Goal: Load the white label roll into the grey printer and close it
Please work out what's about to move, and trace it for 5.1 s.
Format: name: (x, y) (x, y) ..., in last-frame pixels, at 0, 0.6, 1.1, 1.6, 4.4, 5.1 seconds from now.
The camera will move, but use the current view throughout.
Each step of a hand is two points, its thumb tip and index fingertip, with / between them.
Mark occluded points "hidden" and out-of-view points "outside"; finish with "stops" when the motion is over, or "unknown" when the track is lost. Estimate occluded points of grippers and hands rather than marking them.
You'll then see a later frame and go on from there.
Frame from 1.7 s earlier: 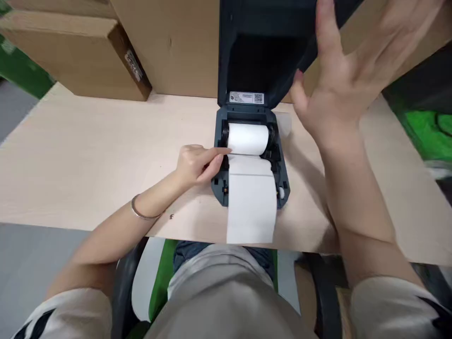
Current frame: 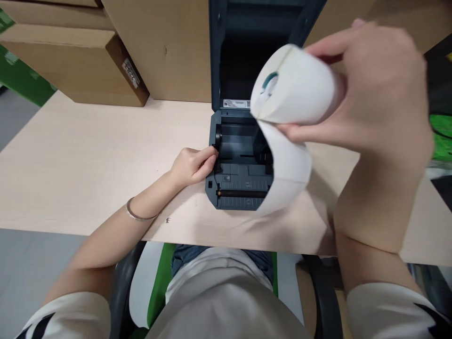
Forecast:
wide white label roll: (295, 87) (318, 108) (302, 124) (302, 129) stops
small narrow white paper roll: (277, 128) (277, 128) (277, 128) (277, 128) (399, 82) (240, 152)
right hand: (277, 123)/(290, 65) (309, 121)/(321, 95) (296, 130)/(304, 112) (298, 112)/(292, 100) (325, 110)/(295, 103) (240, 147)/(228, 153)

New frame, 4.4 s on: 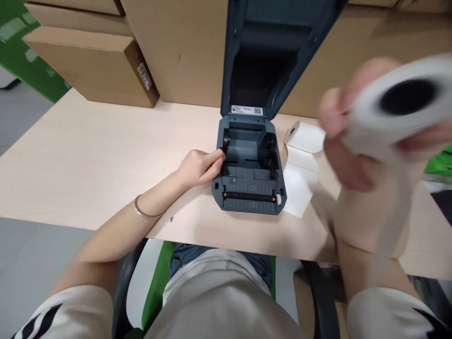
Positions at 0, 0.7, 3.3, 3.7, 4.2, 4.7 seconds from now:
small narrow white paper roll: (403, 102) (245, 156) stops
left hand: (222, 159)/(221, 166) (222, 159)/(218, 167) (224, 162)/(231, 158) (220, 165)/(232, 157) (248, 228)/(239, 224) (244, 241)/(247, 233)
right hand: (336, 122)/(304, 113) (246, 151)/(233, 157) (264, 225)/(251, 219) (281, 243)/(259, 232) (272, 229)/(261, 230) (311, 76)/(266, 81)

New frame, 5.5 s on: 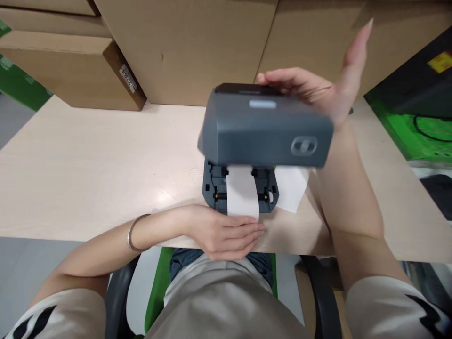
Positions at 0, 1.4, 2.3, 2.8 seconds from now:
grey printer's hinged lid: (261, 118) (246, 154) (243, 156) (242, 157)
left hand: (242, 252)/(252, 243) (246, 222)/(262, 180) (230, 213)/(242, 184) (235, 210)/(252, 177)
right hand: (312, 57)/(243, 95) (216, 190)/(201, 181) (263, 201)/(244, 171) (266, 203)/(260, 185)

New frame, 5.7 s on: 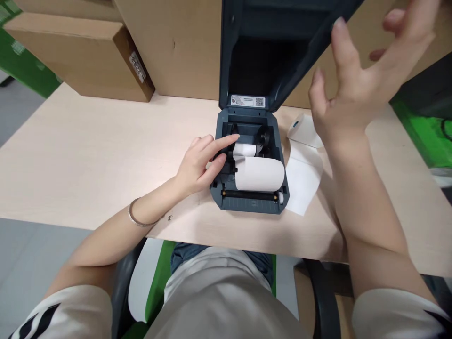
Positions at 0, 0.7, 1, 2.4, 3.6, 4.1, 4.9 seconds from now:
wide white label roll: (305, 130) (305, 130) (305, 130) (305, 130) (305, 130) (311, 129) (302, 116)
small narrow white paper roll: (244, 150) (244, 149) (248, 146) (330, 89) (286, 126) stops
left hand: (223, 157)/(239, 141) (228, 160)/(225, 164) (227, 157)/(220, 166) (227, 157)/(220, 166) (225, 156)/(223, 164) (224, 155)/(219, 165) (222, 154)/(214, 167)

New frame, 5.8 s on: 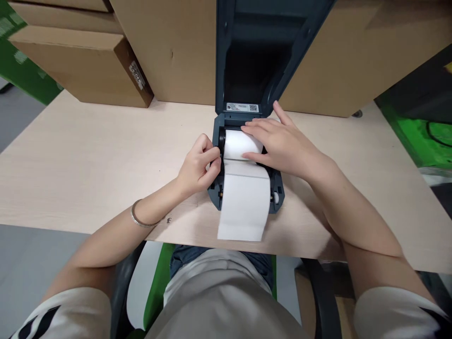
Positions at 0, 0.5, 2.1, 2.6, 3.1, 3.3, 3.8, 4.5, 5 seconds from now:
grey printer's hinged lid: (260, 52) (260, 52) (260, 52) (262, 52) (260, 120) (259, 144) (258, 151) (252, 156) (253, 156)
left hand: (218, 157)/(212, 168) (219, 156)/(213, 168) (231, 213)/(247, 190) (234, 213)/(246, 194) (230, 201)/(237, 173) (193, 150)/(212, 120) (213, 194)/(237, 153) (233, 203)/(248, 186) (230, 200)/(247, 187)
right hand: (242, 153)/(238, 131) (245, 219)/(233, 186) (299, 95)/(299, 78) (315, 63)/(279, 52) unknown

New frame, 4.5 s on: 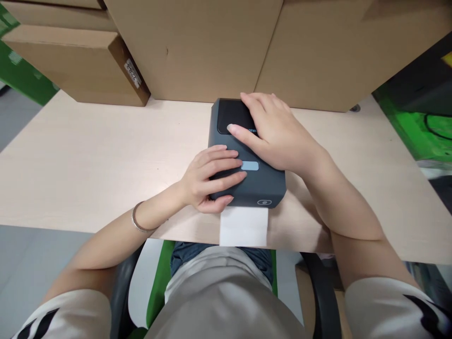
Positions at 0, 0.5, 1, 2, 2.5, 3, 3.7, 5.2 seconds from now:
grey printer's hinged lid: (247, 151) (248, 152) (248, 152) (248, 151) (248, 151) (248, 151) (248, 151) (285, 61)
left hand: (230, 199)/(245, 181) (227, 196)/(244, 182) (227, 195)/(245, 184) (233, 207)/(247, 179) (238, 207)/(258, 176) (234, 200)/(258, 165) (229, 211)/(248, 187) (213, 173)/(215, 155)
right hand: (231, 126)/(233, 99) (229, 132)/(236, 99) (230, 132)/(239, 99) (249, 142)/(238, 114) (268, 191)/(259, 175) (275, 175)/(269, 183) (277, 205)/(258, 170) (315, 84)/(300, 109)

